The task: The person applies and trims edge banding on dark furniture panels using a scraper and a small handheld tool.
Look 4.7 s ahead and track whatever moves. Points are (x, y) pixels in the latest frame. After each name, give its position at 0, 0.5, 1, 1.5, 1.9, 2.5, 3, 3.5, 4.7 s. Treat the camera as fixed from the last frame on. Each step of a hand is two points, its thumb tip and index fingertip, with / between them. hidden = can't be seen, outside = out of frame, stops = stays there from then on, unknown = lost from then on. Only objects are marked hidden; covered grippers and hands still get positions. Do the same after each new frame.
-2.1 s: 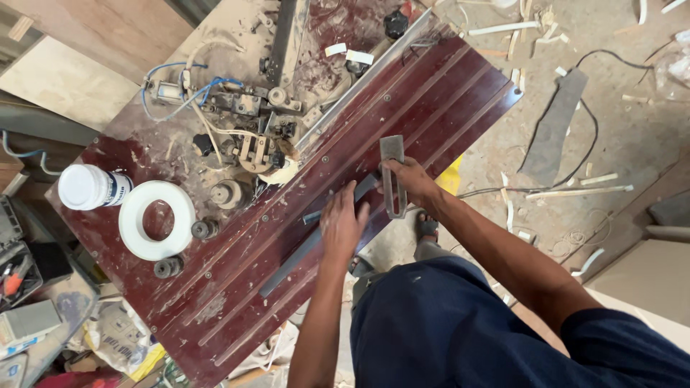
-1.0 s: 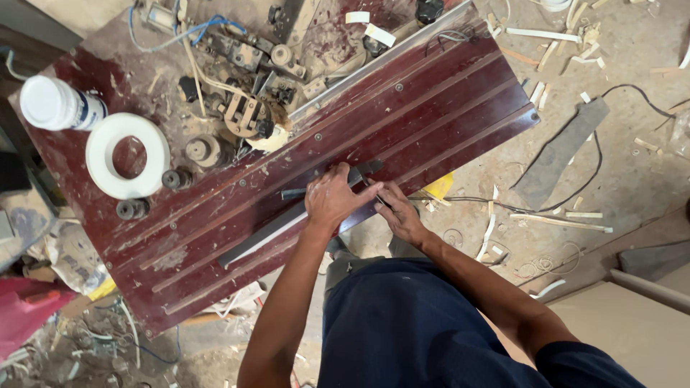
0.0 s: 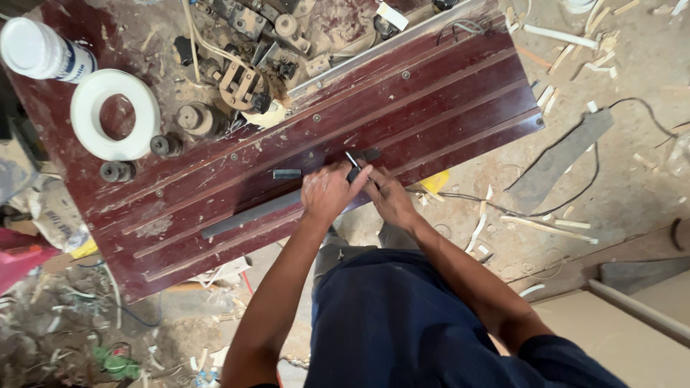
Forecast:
rectangular panel with one dark and one white face: (277, 205) (286, 224) (287, 221) (293, 222) (322, 206) (353, 196) (378, 172) (385, 161) (390, 153)
flat slotted metal scraper blade: (361, 171) (587, 139) (389, 152) (621, 159) (627, 166) (454, 215) (370, 266) (315, 251) (294, 221)
short dark edge banding offcut: (368, 155) (408, 148) (406, 153) (651, 144) (580, 201) (510, 193) (510, 193) (510, 193) hidden
left hand: (368, 169)/(345, 176) (356, 205)/(364, 189) (348, 220)/(353, 189) (343, 231)/(361, 200) (377, 216)/(393, 180) (397, 197)/(408, 169) (424, 172)/(441, 145) (429, 151)/(442, 124) (427, 143)/(439, 118)
right hand: (366, 186)/(363, 165) (548, 152)/(548, 149) (397, 167)/(401, 145) (630, 164)/(636, 160) (608, 165)/(607, 161) (474, 201)/(436, 199) (371, 254)/(369, 255) (321, 238)/(326, 235) (314, 211)/(312, 210)

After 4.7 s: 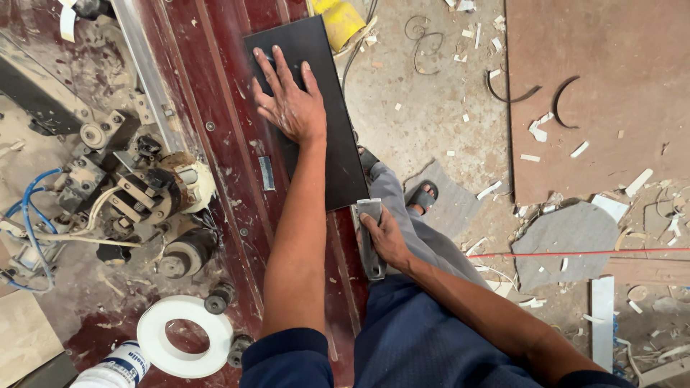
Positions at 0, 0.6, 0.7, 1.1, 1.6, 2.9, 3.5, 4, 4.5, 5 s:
rectangular panel with one dark and one white face: (310, 114) (312, 116) (311, 120) (317, 125) (320, 125) (315, 121) (317, 124) (320, 127) (324, 136) (326, 131)
flat slotted metal scraper blade: (370, 237) (384, 212) (386, 216) (387, 220) (390, 218) (390, 219) (381, 180) (355, 76) (379, 23) (357, 41)
left hand: (304, 66)/(273, 46) (305, 67)/(276, 49) (302, 68)/(278, 44) (311, 62)/(284, 35) (316, 57)/(290, 29) (310, 50)/(285, 25) (313, 54)/(290, 30) (315, 62)/(297, 34) (317, 68)/(300, 45) (321, 64)/(303, 41)
right hand: (364, 213)/(362, 213) (377, 226)/(388, 202) (381, 230)/(390, 200) (379, 230)/(380, 198) (375, 227)/(375, 195) (374, 224)/(381, 189) (364, 187)/(368, 154) (339, 88)/(346, 52) (364, 21)/outside (346, 43)/(353, 46)

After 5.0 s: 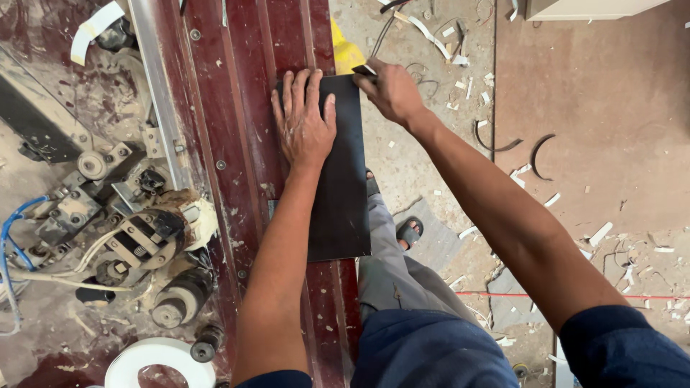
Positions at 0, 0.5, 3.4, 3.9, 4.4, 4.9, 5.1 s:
flat slotted metal scraper blade: (370, 75) (387, 232) (380, 213) (380, 210) (383, 276) (363, 75) (359, 80)
right hand: (359, 77)/(364, 79) (382, 235)/(377, 227) (377, 232)/(342, 236) (375, 233)/(340, 232) (387, 277)/(357, 271) (349, 74)/(353, 73) (343, 78)/(351, 80)

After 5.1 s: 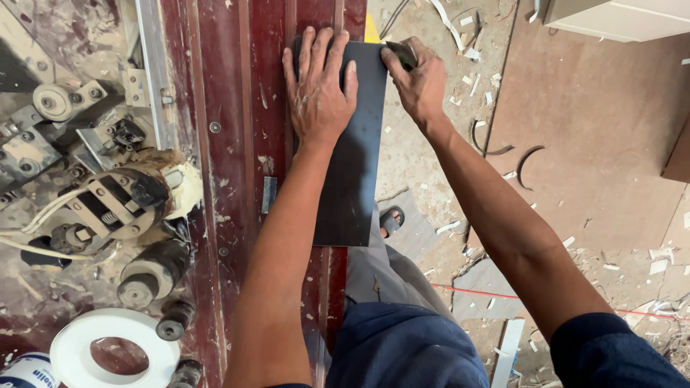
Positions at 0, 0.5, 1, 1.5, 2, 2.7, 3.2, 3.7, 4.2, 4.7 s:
rectangular panel with one dark and one white face: (339, 143) (337, 144) (343, 151) (340, 148) (340, 151) hidden hidden hidden (521, 208) (374, 47)
flat slotted metal scraper blade: (402, 56) (388, 170) (423, 109) (393, 64) (373, 301) (385, 240) (394, 190) (418, 216) (362, 175) (389, 187)
left hand: (350, 66)/(341, 35) (351, 66)/(344, 35) (355, 68)/(348, 37) (355, 66)/(347, 36) (354, 68)/(346, 38) (328, 204)/(329, 157) (555, 129)/(622, 62) outside outside outside
right hand: (385, 50)/(392, 53) (376, 166)/(388, 167) (407, 106)/(424, 112) (390, 61)/(409, 59) (370, 311)/(369, 293) (368, 274)/(362, 250) (390, 219)/(369, 200) (426, 202)/(418, 200) (358, 185)/(355, 166) (380, 189)/(375, 186)

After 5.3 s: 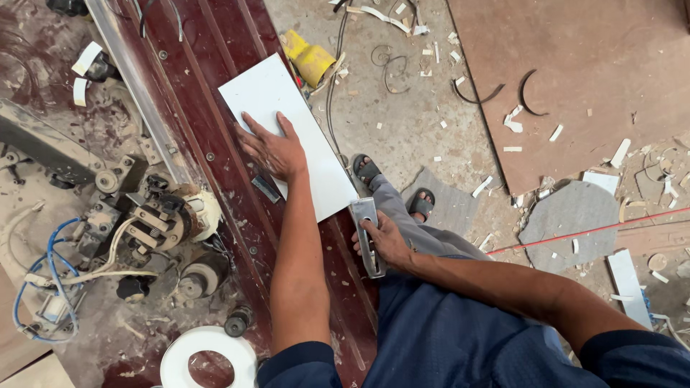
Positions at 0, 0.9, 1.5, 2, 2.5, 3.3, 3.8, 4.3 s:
flat slotted metal scraper blade: (368, 237) (368, 237) (370, 237) (369, 237) (372, 234) (370, 216) (366, 201) (343, 158)
right hand: (362, 219)/(360, 219) (363, 219)/(360, 219) (363, 220)/(361, 220) (363, 217)/(361, 218) (362, 216)/(362, 217) (369, 234)/(372, 203) (361, 214)/(363, 177) (336, 170)/(337, 136)

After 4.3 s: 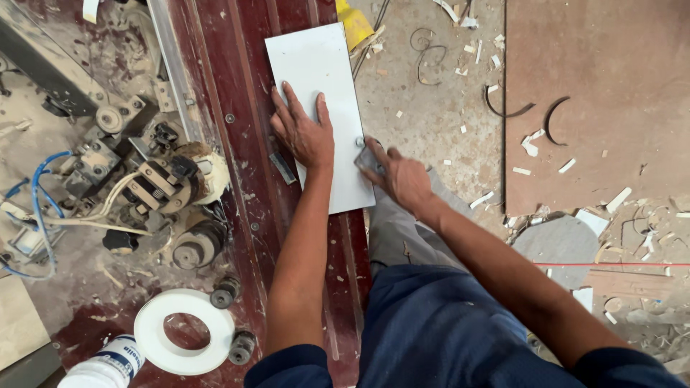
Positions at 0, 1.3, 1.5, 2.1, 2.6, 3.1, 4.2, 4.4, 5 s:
rectangular panel with one dark and one white face: (320, 119) (329, 126) (329, 127) (332, 125) (333, 129) (333, 130) (336, 128) (336, 134) (333, 127)
flat slotted metal scraper blade: (373, 164) (436, 70) (421, 73) (365, 34) (379, 145) (408, 145) (415, 174) (382, 53) (363, 38)
left hand: (322, 96)/(282, 84) (327, 97)/(291, 83) (327, 98)/(290, 85) (329, 98)/(292, 87) (328, 103)/(293, 90) (326, 103)/(290, 94) stops
right hand: (363, 175)/(371, 137) (424, 50)/(420, 60) (405, 52)/(399, 62) (354, 36)/(367, 38) (371, 145)/(387, 146) (402, 149)/(403, 149) (411, 175)/(407, 171) (370, 57)/(379, 60) (348, 35)/(364, 42)

